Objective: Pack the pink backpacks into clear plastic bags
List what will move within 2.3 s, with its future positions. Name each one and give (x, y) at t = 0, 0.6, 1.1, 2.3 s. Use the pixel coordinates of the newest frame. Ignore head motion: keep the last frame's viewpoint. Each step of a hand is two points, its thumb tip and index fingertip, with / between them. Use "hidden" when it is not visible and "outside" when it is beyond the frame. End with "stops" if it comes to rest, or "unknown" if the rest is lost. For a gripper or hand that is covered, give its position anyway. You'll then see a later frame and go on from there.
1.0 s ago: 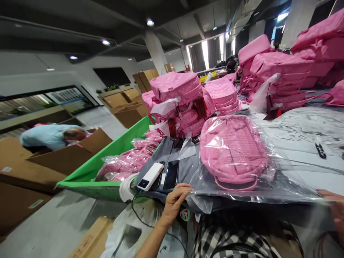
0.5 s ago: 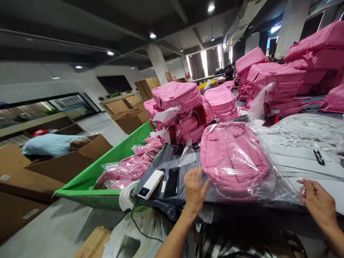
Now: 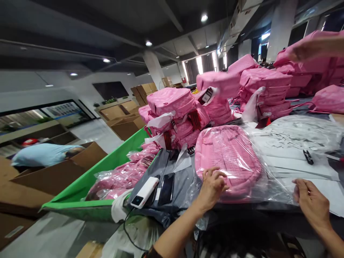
clear plastic bag: (234, 165) (224, 164) stops
right hand: (295, 179)/(292, 183) outside unknown

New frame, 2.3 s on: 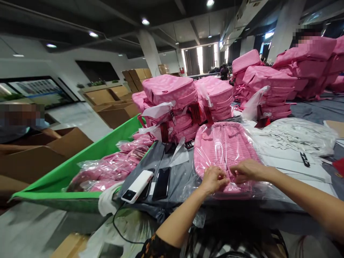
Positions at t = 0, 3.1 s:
left hand: (227, 180)/(224, 182) (207, 180)/(204, 182)
right hand: (237, 178)/(237, 173) (256, 183)/(262, 188)

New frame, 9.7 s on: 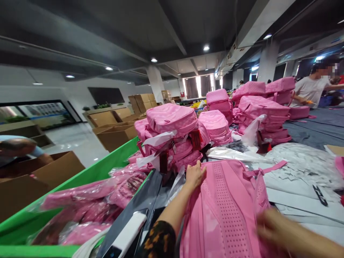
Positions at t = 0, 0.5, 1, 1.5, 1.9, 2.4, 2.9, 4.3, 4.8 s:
pink backpack: (226, 211) (233, 202) (231, 217) (230, 208) (229, 203) (236, 220) (235, 219) (235, 218) (234, 213)
left hand: (205, 167)/(203, 165) (248, 167)/(253, 158) outside (201, 194)/(198, 182) (208, 167)/(204, 160) (210, 189)/(212, 182) (227, 186)/(220, 169) (215, 176)/(217, 174) (246, 240)/(243, 232)
right hand: (252, 195)/(259, 200) (250, 157)/(252, 160) (240, 159)/(241, 163) (226, 165)/(225, 160) (230, 168)/(229, 161) (234, 181)/(235, 180) (225, 168)/(227, 170) (225, 203)/(219, 194) (234, 212)/(228, 210)

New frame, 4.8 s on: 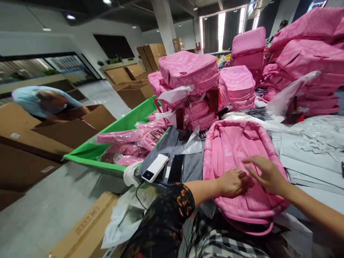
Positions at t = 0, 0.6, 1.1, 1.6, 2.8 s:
pink backpack: (243, 169) (241, 172) (237, 166) (234, 151) (234, 151)
left hand: (249, 188)/(248, 183) (240, 171)/(239, 158) (245, 158)/(240, 146) (239, 165)/(240, 150) (245, 162)/(242, 148)
right hand: (245, 168)/(238, 166) (233, 192)/(234, 195) unknown

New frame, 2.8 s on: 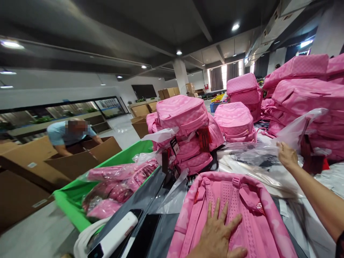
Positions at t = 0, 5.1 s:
pink backpack: (228, 222) (234, 247)
clear plastic bag: (258, 159) outside
left hand: (248, 255)/(242, 216) outside

